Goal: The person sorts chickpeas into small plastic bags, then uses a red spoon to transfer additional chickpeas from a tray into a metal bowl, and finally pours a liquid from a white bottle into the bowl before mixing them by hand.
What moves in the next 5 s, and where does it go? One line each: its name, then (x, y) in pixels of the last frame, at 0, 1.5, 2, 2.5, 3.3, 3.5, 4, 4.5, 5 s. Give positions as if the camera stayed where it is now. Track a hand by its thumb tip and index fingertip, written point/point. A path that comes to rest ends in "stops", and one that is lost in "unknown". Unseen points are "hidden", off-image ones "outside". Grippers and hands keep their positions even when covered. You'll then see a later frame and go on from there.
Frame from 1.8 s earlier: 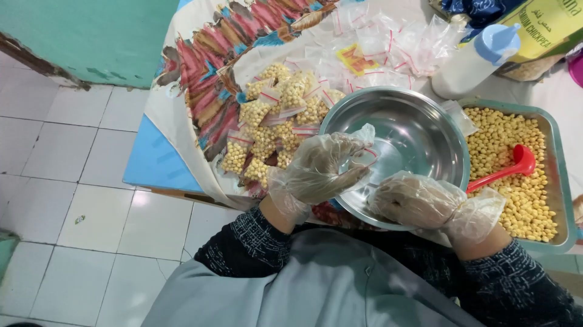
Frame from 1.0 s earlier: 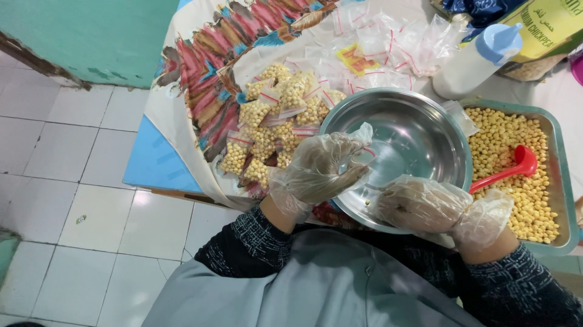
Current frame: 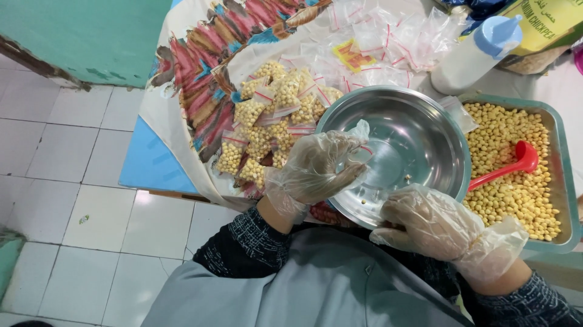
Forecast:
small clear zip bag with red seal: (355, 156) (385, 180) (391, 182) (391, 184) (389, 185) stops
handful of chickpeas: hidden (449, 175) (449, 172) (445, 175) (437, 179) (434, 180) (431, 180) stops
left hand: (362, 166)/(362, 142) (388, 194)/(390, 164) (393, 203)/(396, 173) (394, 202)/(396, 172) (392, 202)/(395, 173) stops
right hand: (381, 236)/(390, 219) (494, 135)/(468, 157) (505, 132)/(480, 154) (498, 137)/(470, 165) (484, 144)/(466, 168) (476, 148)/(460, 168) (473, 149)/(455, 170) (459, 155)/(435, 167) (452, 158)/(426, 168)

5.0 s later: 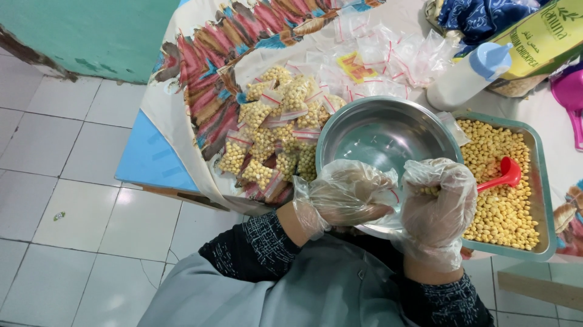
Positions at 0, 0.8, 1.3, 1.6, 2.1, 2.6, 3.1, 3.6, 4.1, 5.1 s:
small clear zip bag with red seal: (383, 193) (382, 194) (382, 188) (379, 182) (376, 182) (379, 182) (374, 155) (367, 153) stops
left hand: (386, 212)/(388, 183) (388, 211)/(385, 186) (399, 208)/(387, 179) (388, 203)/(384, 177) (386, 193)/(382, 173) (387, 208)/(393, 165) (381, 173)/(386, 149) (386, 166)/(370, 162) (382, 166)/(365, 161) (382, 166)/(361, 163)
right hand: (451, 172)/(426, 180) (421, 171)/(405, 190) (414, 172)/(396, 185) (412, 171)/(400, 175) (394, 195)/(394, 185) (403, 186)/(402, 180) (420, 154)/(414, 139) (370, 173)/(369, 157) (397, 181)/(396, 163) (371, 199)/(362, 195)

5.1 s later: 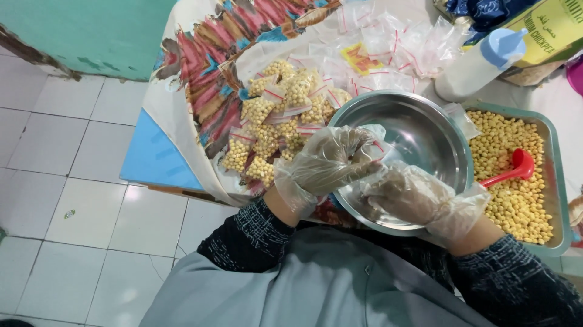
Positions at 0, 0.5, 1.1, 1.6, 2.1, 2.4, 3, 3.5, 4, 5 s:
small clear zip bag with red seal: (371, 153) (373, 153) (371, 161) (376, 173) (375, 173) (374, 174) stops
left hand: (384, 164)/(363, 160) (384, 166)/(366, 161) (388, 179)/(372, 164) (385, 191)/(378, 166) (382, 191)/(372, 166) (383, 191)/(370, 169) (384, 189)/(369, 167) stops
right hand: (374, 196)/(365, 192) (380, 197)/(377, 177) (366, 205)/(361, 188) (422, 184)/(415, 167) (400, 179)/(397, 168) (399, 178)/(393, 166) (401, 179)/(397, 166) (410, 178)/(405, 168) (404, 178)/(398, 170) (394, 178)/(390, 168)

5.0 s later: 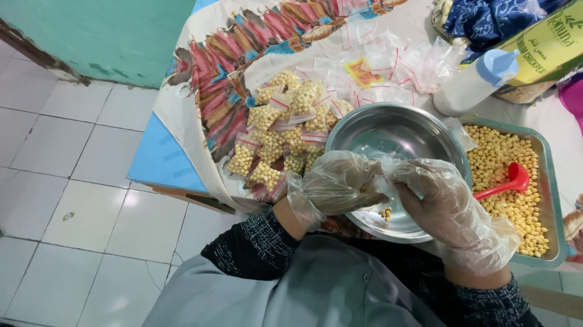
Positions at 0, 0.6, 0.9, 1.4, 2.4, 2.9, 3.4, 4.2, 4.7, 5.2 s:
right hand: (398, 187)/(394, 177) (406, 187)/(405, 179) (406, 205)/(403, 189) (366, 221)/(376, 208) (381, 229)/(369, 227) (385, 248)/(373, 233) (385, 245)/(373, 235) (386, 246)/(375, 239) (387, 240)/(379, 239) (386, 246)/(379, 241)

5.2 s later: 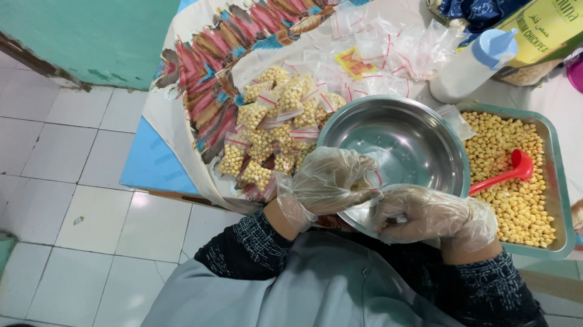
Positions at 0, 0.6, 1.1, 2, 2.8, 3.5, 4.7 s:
left hand: (378, 194)/(366, 174) (378, 194)/(367, 171) (374, 189)/(369, 162) (373, 198)/(372, 166) (373, 197)/(369, 167) stops
right hand: (383, 237)/(375, 233) (384, 221)/(374, 217) (402, 185)/(403, 173) (391, 180)/(383, 168) (390, 182)/(380, 170) (385, 173)/(378, 164) (402, 173)/(390, 160)

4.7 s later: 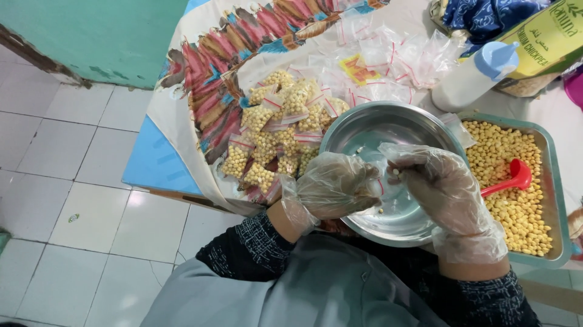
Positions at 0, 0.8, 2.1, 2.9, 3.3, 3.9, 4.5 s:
right hand: (407, 179)/(396, 166) (385, 195)/(385, 185) (414, 189)/(406, 179) (393, 198)/(396, 192) (389, 198)/(393, 190) (390, 194)/(392, 185) (389, 193)/(388, 181)

